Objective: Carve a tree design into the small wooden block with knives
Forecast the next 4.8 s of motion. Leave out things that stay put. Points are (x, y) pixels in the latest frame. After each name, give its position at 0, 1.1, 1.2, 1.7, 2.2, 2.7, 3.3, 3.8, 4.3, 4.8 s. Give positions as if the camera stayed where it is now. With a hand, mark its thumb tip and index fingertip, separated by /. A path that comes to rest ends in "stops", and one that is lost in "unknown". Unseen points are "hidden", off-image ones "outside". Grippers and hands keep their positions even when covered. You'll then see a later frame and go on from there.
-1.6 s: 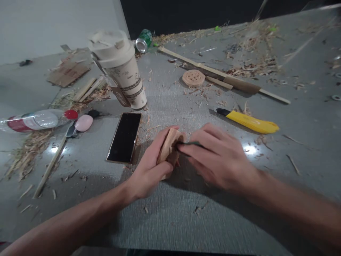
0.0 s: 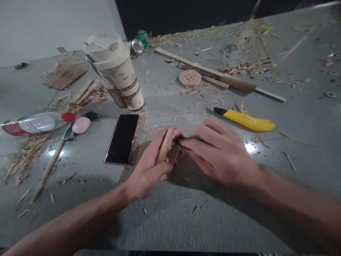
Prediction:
dark red and green sandpaper: (190, 139) (189, 144) (188, 148) (186, 149) (186, 150) (186, 150) (188, 148) (191, 140) stops

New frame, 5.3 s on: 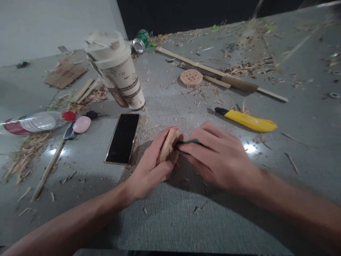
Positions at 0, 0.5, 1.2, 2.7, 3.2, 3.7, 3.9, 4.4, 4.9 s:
dark red and green sandpaper: (190, 142) (193, 135) (195, 137) (190, 144) (191, 142) (195, 139) (193, 146) (195, 140) (191, 144)
right hand: (185, 152)/(181, 157) (187, 145)/(184, 149) (189, 143)/(188, 152) (185, 151)/(183, 158) (185, 151)/(184, 156) (190, 146)/(190, 156) (187, 151)/(185, 160) (190, 146)/(186, 153) (187, 152)/(184, 158)

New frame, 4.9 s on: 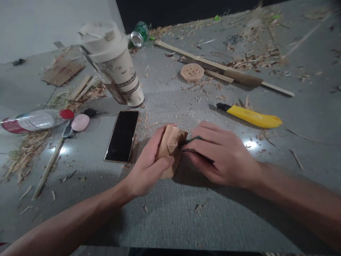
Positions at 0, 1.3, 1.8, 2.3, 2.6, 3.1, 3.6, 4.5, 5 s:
dark red and green sandpaper: (192, 141) (192, 143) (195, 133) (192, 141) (193, 137) (192, 142) (192, 145) (192, 140) (191, 143)
right hand: (188, 150)/(184, 156) (190, 146)/(183, 149) (192, 140)/(185, 143) (189, 144)/(182, 148) (191, 143)/(183, 145) (189, 145)/(183, 146) (189, 145)/(183, 150) (189, 143)/(182, 146) (188, 144)/(182, 146)

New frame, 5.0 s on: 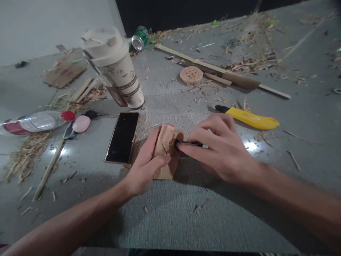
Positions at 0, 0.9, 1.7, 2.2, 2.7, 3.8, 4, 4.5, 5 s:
small carved wooden block: (168, 151) (171, 159) (168, 157) (171, 155) (170, 155) (162, 148) (162, 148) (162, 147) (163, 151)
dark red and green sandpaper: (190, 144) (203, 117) (203, 123) (205, 130) (186, 121) stops
yellow utility knife: (248, 118) (248, 118) (248, 118) (248, 118) (248, 118) (196, 143) (196, 143) (195, 140) (205, 131)
left hand: (173, 156)/(175, 130) (168, 161)/(180, 129) (165, 156)/(178, 126) (177, 157)/(173, 129) (174, 152)/(174, 129) (177, 150)/(167, 127) (177, 150)/(167, 127) (175, 147)/(170, 128) (179, 152)/(169, 132)
right hand: (187, 144)/(181, 147) (195, 126)/(190, 125) (194, 128)/(188, 129) (195, 138)/(186, 140) (205, 119)/(198, 112) (190, 143)/(185, 139) (190, 143)/(184, 139) (188, 140)/(182, 132) (200, 128)/(194, 120)

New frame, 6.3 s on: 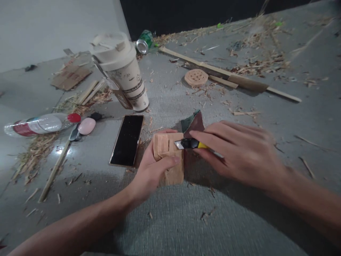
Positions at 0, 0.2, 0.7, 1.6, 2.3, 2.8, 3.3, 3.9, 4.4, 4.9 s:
small carved wooden block: (170, 156) (170, 155) (176, 164) (171, 159) (171, 166) (170, 166) (171, 167) (170, 166) (172, 164) (172, 161)
dark red and green sandpaper: (193, 124) (193, 124) (193, 124) (193, 124) (193, 124) (210, 124) (215, 130) (204, 138) (199, 148) (196, 148)
yellow utility knife: (205, 146) (204, 147) (227, 123) (206, 147) (239, 118) stops
left hand: (184, 157)/(174, 134) (182, 156)/(174, 135) (195, 169)/(181, 140) (185, 160)/(173, 136) (180, 169)/(170, 131) (178, 163)/(171, 131) (178, 163)/(171, 131) (177, 162)/(171, 131) (179, 165)/(175, 132) (180, 166)/(176, 132)
right hand: (198, 144)/(192, 137) (196, 144)/(192, 136) (216, 124)/(208, 116) (198, 144)/(194, 138) (198, 146)/(198, 123) (205, 128)/(206, 136) (207, 136)/(204, 139) (202, 141)/(187, 139) (194, 157)/(182, 157) (192, 156)/(185, 160)

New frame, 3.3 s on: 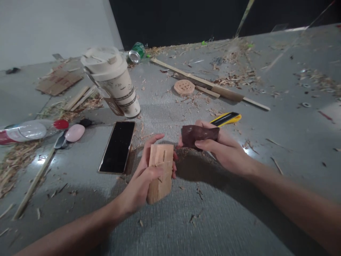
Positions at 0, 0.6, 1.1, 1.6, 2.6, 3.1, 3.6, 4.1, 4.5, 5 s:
dark red and green sandpaper: (199, 136) (190, 143) (185, 152) (183, 152) (182, 156) (182, 155) (180, 157) (190, 146) (200, 151) (201, 149)
left hand: (167, 168)/(161, 137) (166, 167)/(162, 137) (168, 169)/(165, 137) (169, 170)/(166, 138) (168, 175)/(165, 139) stops
right hand: (193, 141)/(190, 144) (189, 146)/(175, 144) (182, 161)/(171, 161) (180, 160)/(174, 165) (183, 165)/(174, 164) (182, 164)/(171, 164) (182, 164)/(171, 165) (186, 147)/(177, 147) (187, 158)/(193, 147) (191, 155)/(188, 150)

